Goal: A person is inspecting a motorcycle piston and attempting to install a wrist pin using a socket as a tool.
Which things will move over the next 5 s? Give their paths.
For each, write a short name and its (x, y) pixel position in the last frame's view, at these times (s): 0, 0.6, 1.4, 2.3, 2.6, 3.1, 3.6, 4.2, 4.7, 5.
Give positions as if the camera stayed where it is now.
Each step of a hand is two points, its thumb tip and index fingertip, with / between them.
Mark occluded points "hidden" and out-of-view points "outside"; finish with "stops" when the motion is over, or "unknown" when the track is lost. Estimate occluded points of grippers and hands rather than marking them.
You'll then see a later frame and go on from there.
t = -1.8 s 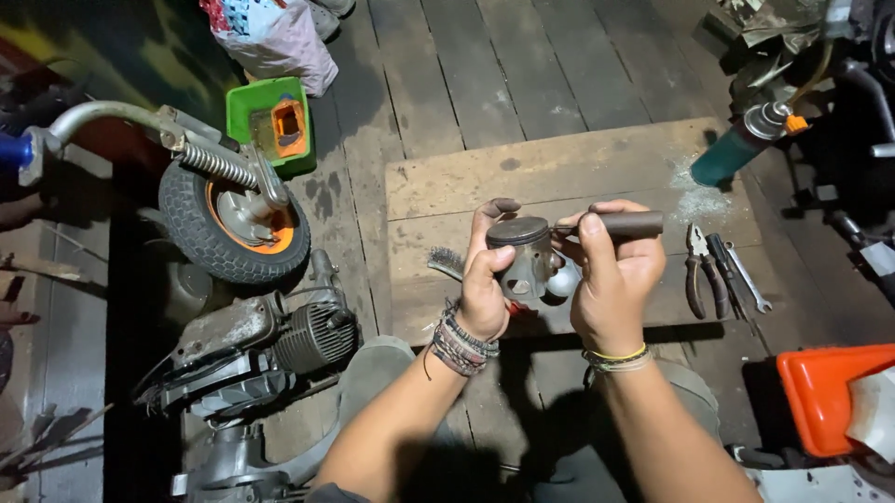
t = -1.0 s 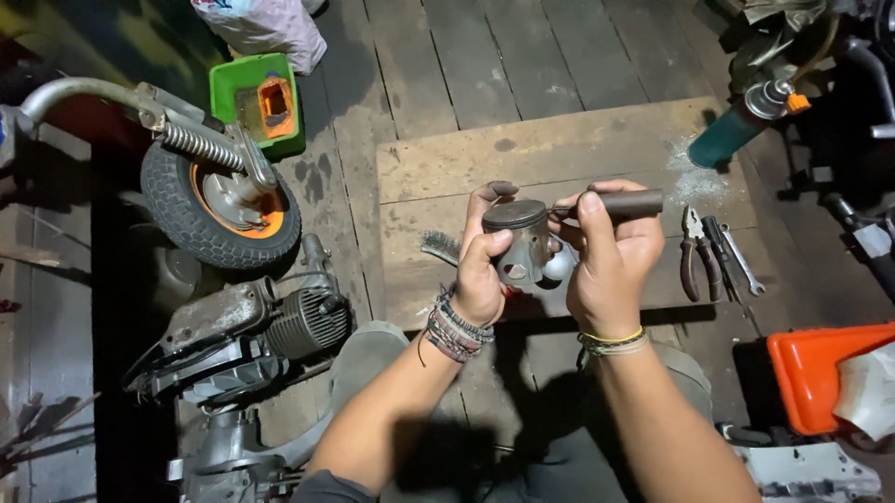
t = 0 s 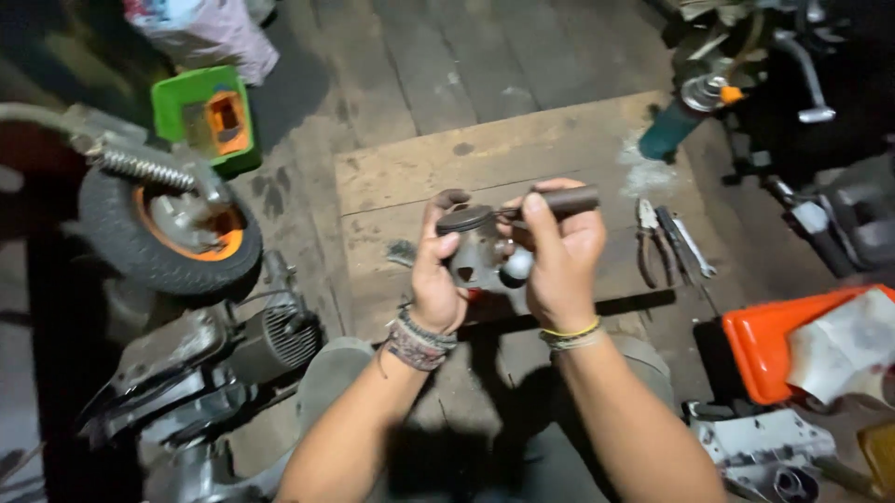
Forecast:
metal motorcycle piston: (471, 245) (474, 242) (477, 226) (483, 231) (483, 230) (487, 228) (492, 234) (486, 232) (464, 229) (471, 238)
dark cylindrical hand tool: (558, 204) (564, 203) (531, 201) (543, 198) (545, 197) (550, 196) (554, 201) (551, 206) (544, 203) (558, 197)
left hand: (453, 238)/(461, 197) (460, 241)/(459, 196) (481, 234)/(447, 185) unknown
right hand: (534, 197)/(540, 190) (538, 193)/(546, 188) (509, 197)/(510, 186) (527, 191)/(516, 191) (527, 191)/(516, 191) (535, 189)/(523, 191) (541, 193)/(530, 192) (536, 192)/(530, 190) (528, 195)/(516, 197) (538, 185)/(528, 181)

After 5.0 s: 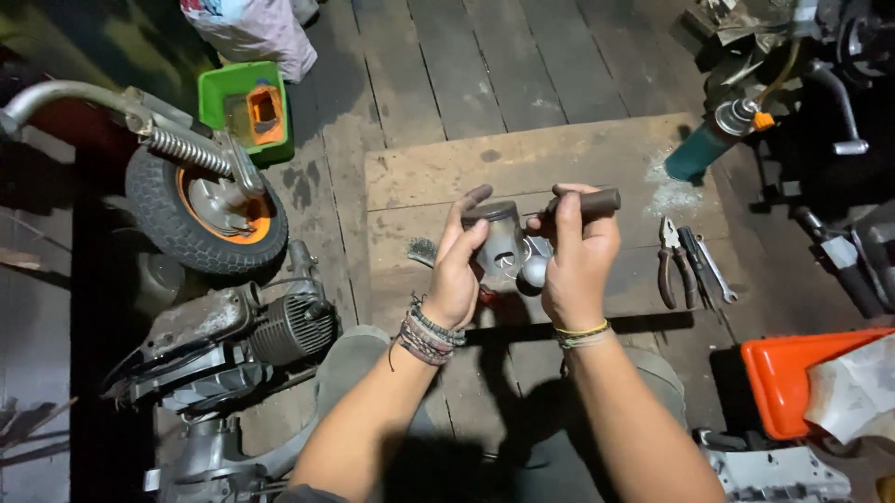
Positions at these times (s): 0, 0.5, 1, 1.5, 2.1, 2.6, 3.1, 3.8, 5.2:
dark cylindrical hand tool: (586, 205) (578, 218) (560, 210) (573, 198) (579, 206) (577, 201) (583, 206) stops
left hand: (483, 221)/(484, 187) (487, 222)/(493, 193) (482, 206)/(488, 194) (497, 206)/(504, 192) (490, 219)/(500, 194) (483, 220)/(497, 195) (487, 223)/(503, 197) (489, 221)/(505, 197) (493, 224)/(512, 200)
right hand: (567, 192)/(557, 188) (547, 208)/(552, 199) (537, 197)/(537, 192) (548, 191)/(548, 190) (555, 195)/(554, 193) (554, 192)/(552, 190) (561, 196)/(560, 195) stops

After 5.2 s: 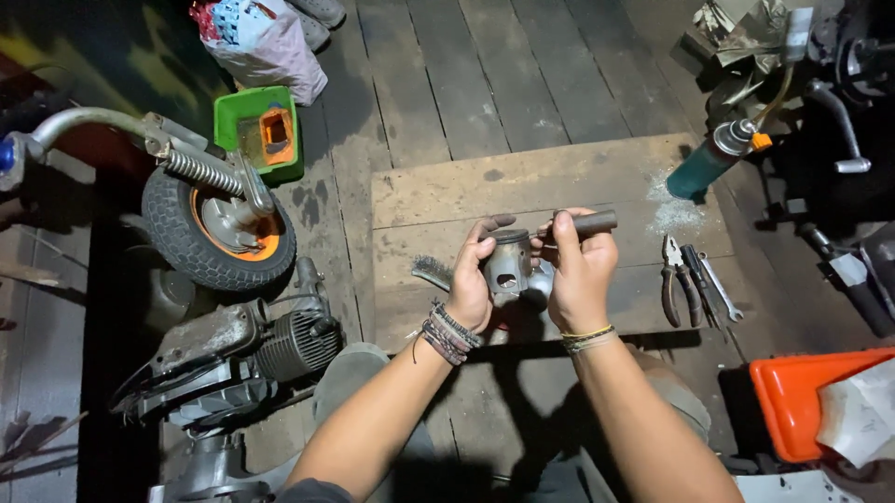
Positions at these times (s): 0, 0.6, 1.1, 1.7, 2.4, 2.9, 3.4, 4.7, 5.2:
right hand: (562, 213)/(561, 217) (562, 213)/(561, 215) (562, 213)/(561, 216) (551, 217)/(555, 214) (552, 220)/(559, 214) (548, 220)/(553, 216) stops

